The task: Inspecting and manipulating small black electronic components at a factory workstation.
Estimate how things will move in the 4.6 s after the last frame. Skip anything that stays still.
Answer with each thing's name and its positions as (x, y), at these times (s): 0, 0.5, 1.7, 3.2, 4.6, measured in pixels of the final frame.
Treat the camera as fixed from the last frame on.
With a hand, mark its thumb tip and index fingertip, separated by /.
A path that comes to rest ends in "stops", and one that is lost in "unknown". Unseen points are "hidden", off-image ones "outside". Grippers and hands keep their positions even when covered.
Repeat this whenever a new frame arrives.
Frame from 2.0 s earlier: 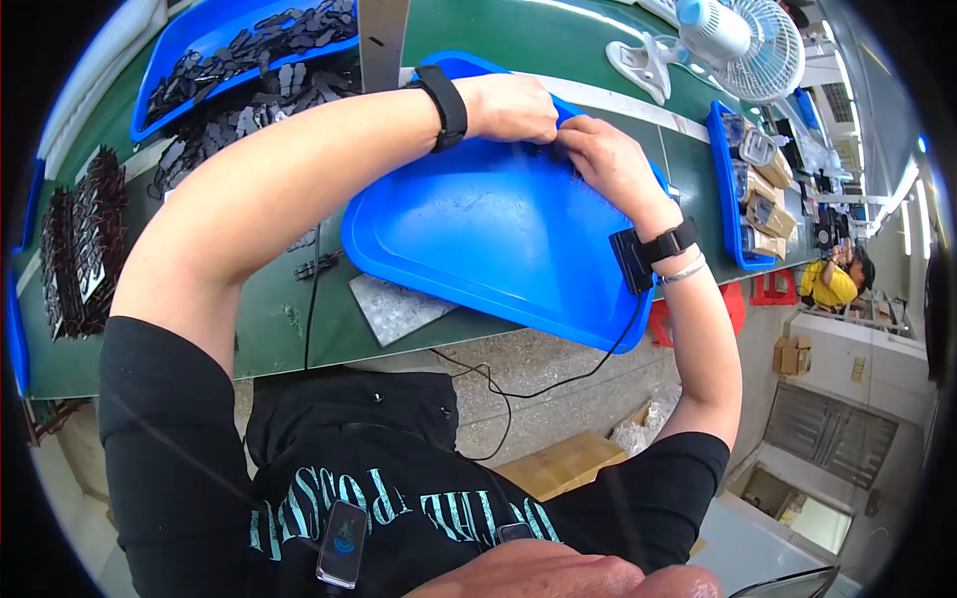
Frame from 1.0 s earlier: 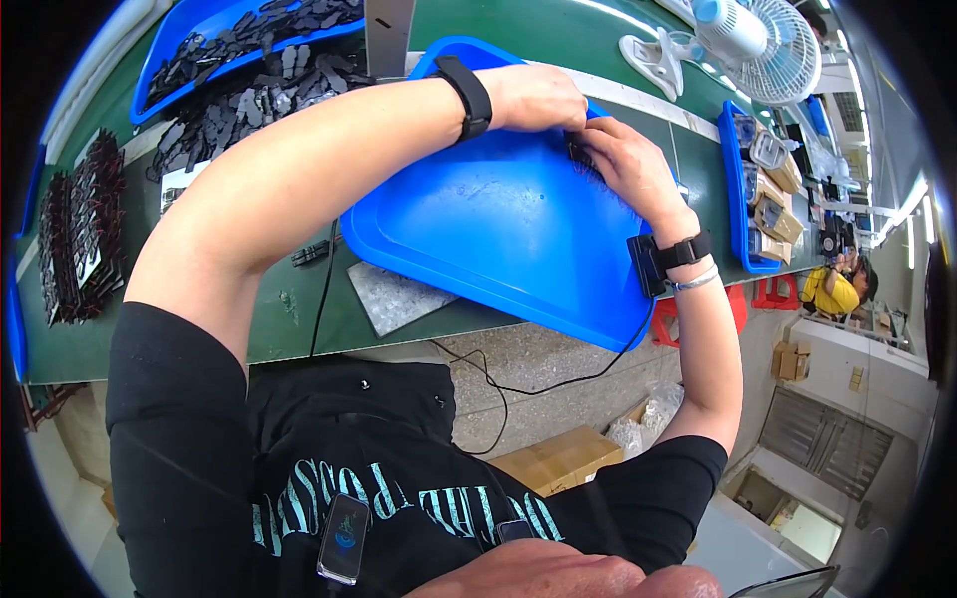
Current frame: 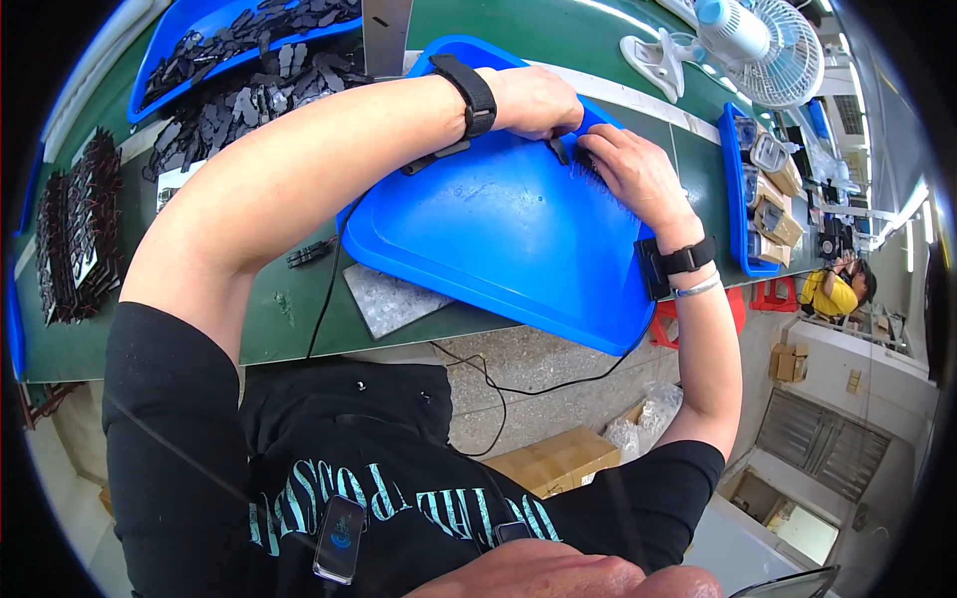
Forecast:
row of stacked black components: (591, 166) (587, 161) (616, 174) stops
small black assembled component: (309, 254) (309, 254) (309, 254) (339, 262) (345, 285)
left hand: (545, 133)/(554, 131) (558, 139)/(567, 135) (470, 79)/(435, 60) (305, 299)/(317, 265) (328, 318)/(340, 292)
right hand: (595, 159)/(586, 145) (598, 158)/(590, 142) (664, 537)/(671, 552) (312, 301)/(314, 264) (324, 273)/(313, 267)

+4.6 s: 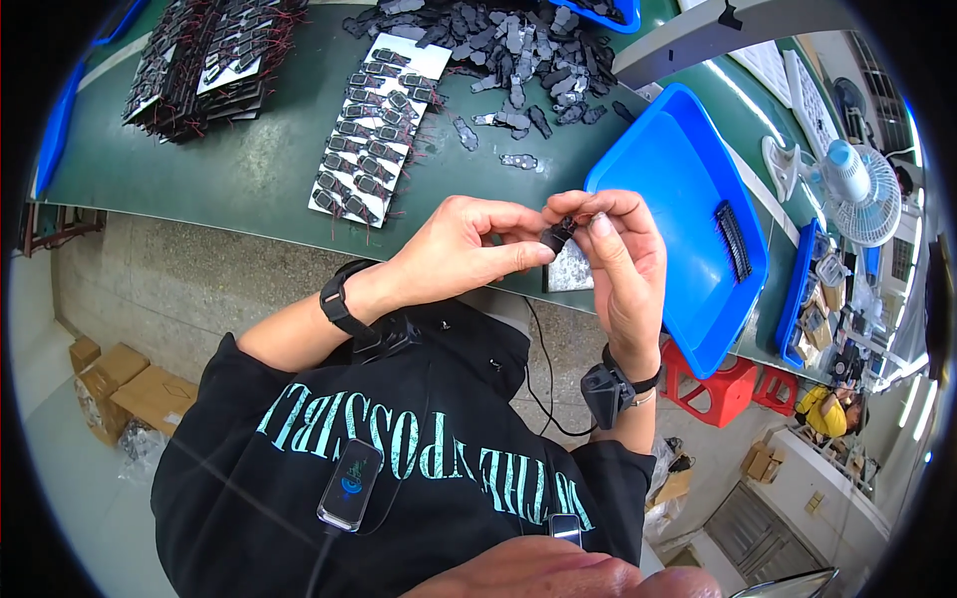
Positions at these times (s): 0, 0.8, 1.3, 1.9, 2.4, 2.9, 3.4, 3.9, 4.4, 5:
small black assembled component: (559, 235) (585, 283) hidden hidden hidden hidden hidden hidden hidden hidden
small black wired speaker component: hidden hidden hidden hidden hidden hidden hidden (471, 91) (480, 115) (468, 118)
left hand: (541, 255)/(547, 238) (545, 287)/(557, 267) (520, 260)/(527, 250) (510, 256)/(517, 249) (519, 263)/(526, 253) (341, 141)/(339, 129) (399, 65)/(401, 57) (472, 94)/(473, 103) (478, 113)/(482, 126) (454, 121)/(471, 125)
right hand: (597, 220)/(581, 209) (581, 299)/(599, 281) (698, 194)/(708, 190) (707, 179)/(711, 178) (739, 192)/(745, 204) (510, 296)/(502, 293) (495, 152)/(495, 140) (513, 108)/(506, 73) (503, 123)/(504, 114) (494, 122)/(501, 119)

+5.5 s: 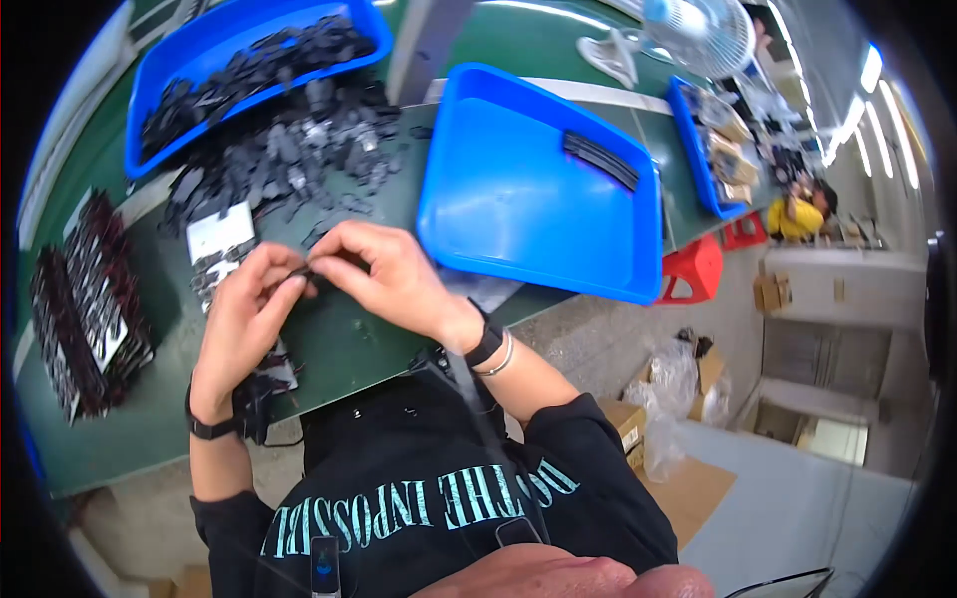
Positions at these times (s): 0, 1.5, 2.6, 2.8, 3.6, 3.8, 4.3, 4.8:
blue plastic tray: (538, 185) (580, 121) (556, 117) stops
small black wired speaker component: (304, 272) (580, 246) (528, 236) stops
small black wired speaker component: hidden hidden hidden (259, 245) (351, 260) (350, 263) (345, 270) (369, 253)
left hand: (301, 280)/(304, 265) (504, 160)/(510, 144) (243, 242)/(237, 232) (247, 244)/(243, 227) (337, 275)/(346, 268) (342, 273)/(345, 266) (357, 276)/(349, 278) (355, 262)/(344, 265)
right hand: (324, 268)/(319, 260) (589, 232)/(582, 219) (461, 284)/(448, 257) (431, 253)/(413, 232) (370, 252)/(369, 245) (370, 254)/(367, 249) (368, 265)/(361, 256) (388, 250)/(386, 245)

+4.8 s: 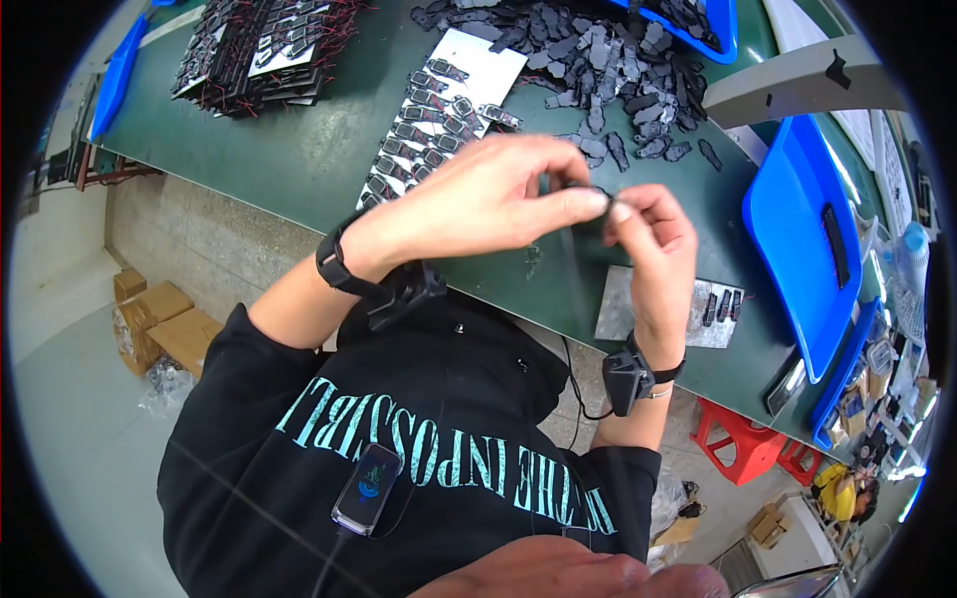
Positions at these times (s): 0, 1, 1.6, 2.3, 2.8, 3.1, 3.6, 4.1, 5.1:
small black wired speaker component: (595, 199) (647, 165) (618, 166) (598, 193) (597, 199) (601, 201) (597, 215) (552, 270) (588, 239)
flat black plastic cover: hidden (594, 178) (595, 183) (597, 189) (597, 196) (601, 200) (597, 215) (552, 270) (588, 239)
left hand: (581, 195)/(565, 187) (590, 189)/(582, 177) (551, 203)/(586, 178) (570, 202)/(592, 168) (563, 204)/(592, 172) (564, 205)/(594, 177) (576, 230)/(561, 207) (540, 285)/(523, 258) (560, 238)/(555, 246)
right hand: (611, 211)/(610, 206) (669, 191)/(654, 172) (649, 192)/(635, 182) (620, 199)/(612, 199) (614, 204)/(611, 201) (608, 210)/(623, 193) (602, 227)/(632, 203) (563, 281)/(564, 257) (587, 250)/(591, 235)

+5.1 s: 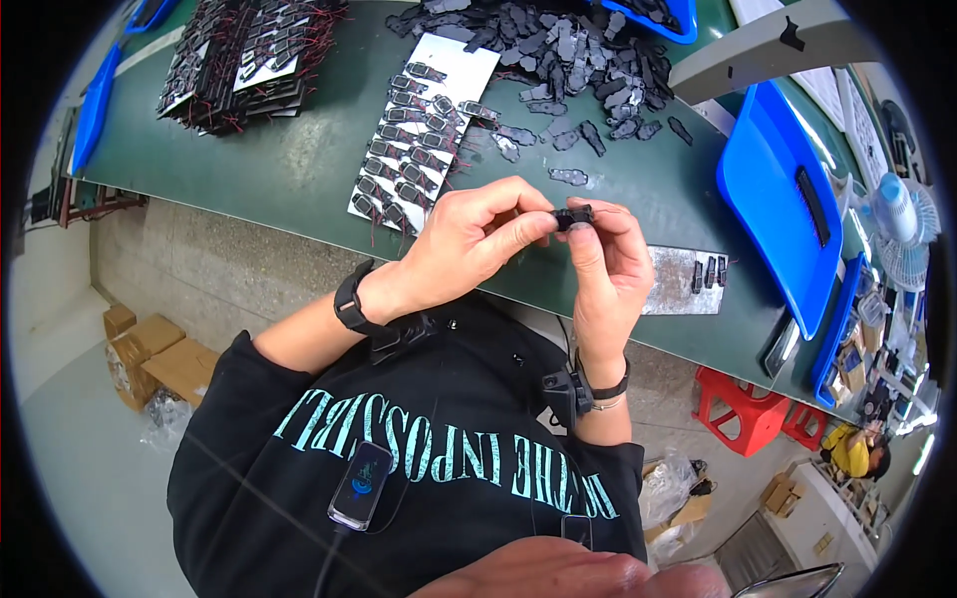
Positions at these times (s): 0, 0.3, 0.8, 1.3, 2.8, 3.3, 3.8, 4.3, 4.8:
small black wired speaker component: (573, 217) (566, 233) (535, 247) hidden (586, 249) (572, 232) (557, 248) (560, 199) hidden
flat black plastic cover: (573, 217) (566, 233) (535, 247) hidden (586, 249) (572, 232) (557, 248) (560, 199) hidden
small black wired speaker component: (478, 111) (478, 111) (478, 111) (478, 111) (478, 111) (478, 111) (478, 111) (504, 133) (533, 159)
left hand: (546, 218)/(542, 227) (538, 233)/(543, 225) (524, 268)/(520, 260) (518, 295)/(503, 296) (576, 273)/(559, 246) (560, 247)/(558, 239) (546, 254)/(532, 246) (481, 118)/(478, 105) (514, 162)/(524, 147)
right hand: (573, 227)/(576, 212) (561, 244)/(574, 231) (537, 258)/(547, 254) (533, 295)/(543, 294) (607, 251)/(585, 234) (580, 244)/(577, 219) (571, 254)/(570, 243) (576, 215)/(584, 207) (557, 183)/(561, 153)

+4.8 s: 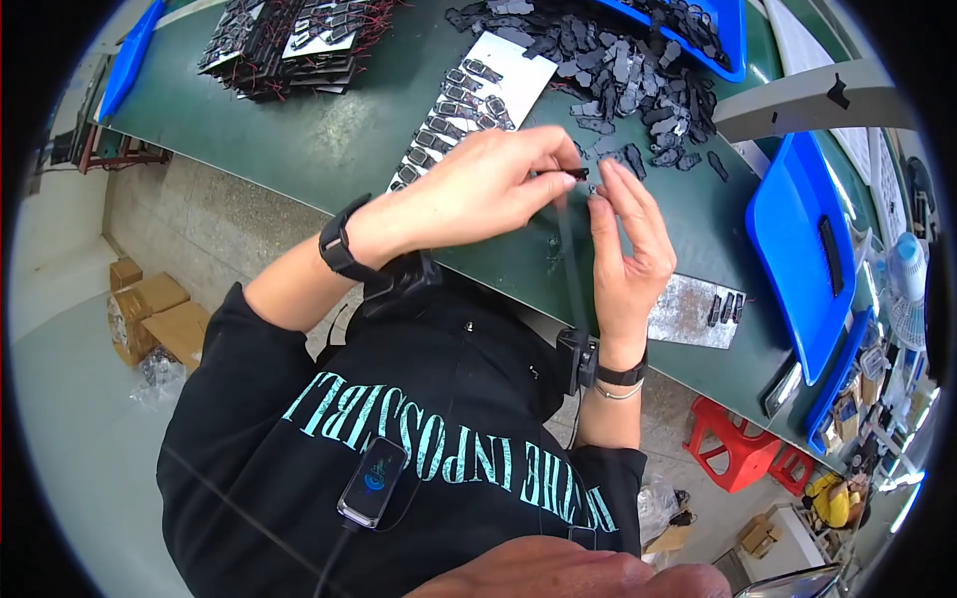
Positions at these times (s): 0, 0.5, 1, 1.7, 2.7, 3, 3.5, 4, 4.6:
small black wired speaker component: (576, 173) (571, 197) (562, 197) (554, 232) (664, 221) (663, 218) (615, 204) (592, 211) (583, 219)
flat black plastic cover: hidden hidden hidden hidden hidden (614, 225) (602, 222) (590, 219) (582, 223)
left hand: (561, 174)/(571, 160) (562, 199)/(565, 194) (565, 203)/(563, 202) (560, 242)/(547, 238) (606, 188)/(609, 182) (602, 217)/(602, 201) (572, 231)/(588, 205) (571, 221)/(600, 189) (566, 225)/(584, 203)
right hand: (599, 200)/(608, 172) (587, 202)/(597, 202) (585, 206)/(592, 202) (574, 248)/(576, 235) (680, 253)/(677, 247) (678, 251)/(674, 244) (643, 231)/(632, 222) (616, 236)/(608, 229) (601, 241)/(605, 239)

